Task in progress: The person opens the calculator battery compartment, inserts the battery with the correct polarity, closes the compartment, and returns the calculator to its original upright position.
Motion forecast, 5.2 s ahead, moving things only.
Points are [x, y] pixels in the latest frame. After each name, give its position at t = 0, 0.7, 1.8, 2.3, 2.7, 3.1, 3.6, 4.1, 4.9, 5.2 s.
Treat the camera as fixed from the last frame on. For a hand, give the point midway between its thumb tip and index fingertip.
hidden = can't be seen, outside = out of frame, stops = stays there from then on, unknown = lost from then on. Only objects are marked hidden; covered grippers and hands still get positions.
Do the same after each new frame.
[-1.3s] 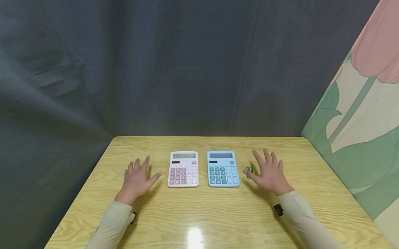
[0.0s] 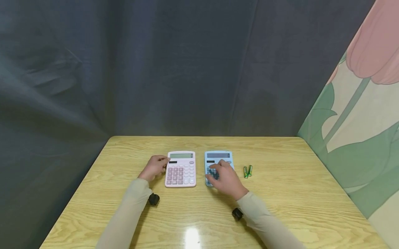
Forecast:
pink calculator: [181, 169] [184, 175] [189, 180] [183, 179] [179, 178] [178, 178] [182, 183] [185, 186] stops
left hand: [174, 159] [174, 164] [184, 167] [191, 166] [185, 165] [180, 161] [181, 166] [181, 174] stops
right hand: [212, 172] [204, 170] [202, 168] [195, 166] [190, 169] [189, 172] [190, 175] stops

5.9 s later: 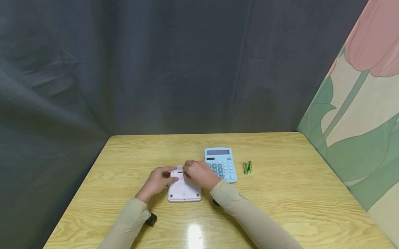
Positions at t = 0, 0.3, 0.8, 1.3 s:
pink battery cover: [183, 169] [182, 167] [205, 163] [231, 164]
right hand: [190, 173] [190, 170] [213, 166] [238, 165]

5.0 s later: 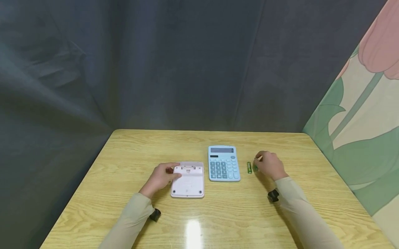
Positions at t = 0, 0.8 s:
green battery: [256, 167] [237, 158]
right hand: [260, 159] [239, 154]

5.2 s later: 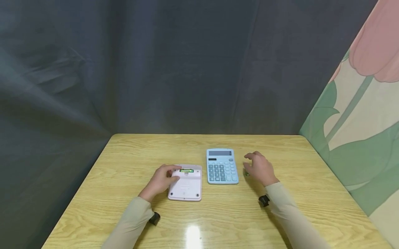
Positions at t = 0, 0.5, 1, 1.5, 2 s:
pink battery cover: [265, 165] [265, 163] [264, 164] [266, 164] [252, 161]
right hand: [250, 161] [267, 163] [269, 166] [271, 168] [256, 163]

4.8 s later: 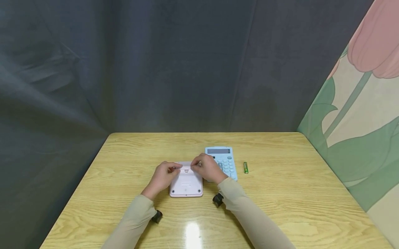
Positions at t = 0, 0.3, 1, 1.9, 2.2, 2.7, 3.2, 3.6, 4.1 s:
pink calculator: [186, 179] [186, 179] [187, 179] [186, 179] [186, 175] [186, 169] [182, 163] [180, 163] [183, 168]
left hand: [185, 169] [185, 168] [184, 172] [186, 173] [187, 170] [189, 165] [188, 165] [184, 164] [179, 160]
right hand: [195, 167] [196, 167] [206, 170] [202, 170] [202, 166] [196, 163] [190, 162] [188, 166] [189, 172]

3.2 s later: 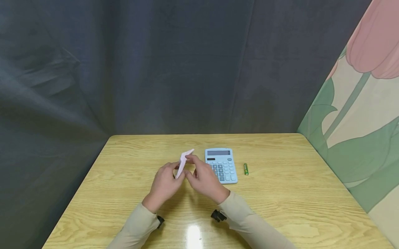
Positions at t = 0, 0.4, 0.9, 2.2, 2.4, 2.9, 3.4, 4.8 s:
pink calculator: [182, 165] [180, 165] [183, 169] [177, 170] [177, 170] [175, 170] [167, 166] [158, 161]
left hand: [188, 167] [185, 165] [179, 162] [177, 180] [177, 181] [173, 177] [165, 173] [166, 166]
right hand: [190, 163] [188, 167] [189, 174] [192, 178] [192, 178] [190, 180] [197, 179] [231, 170]

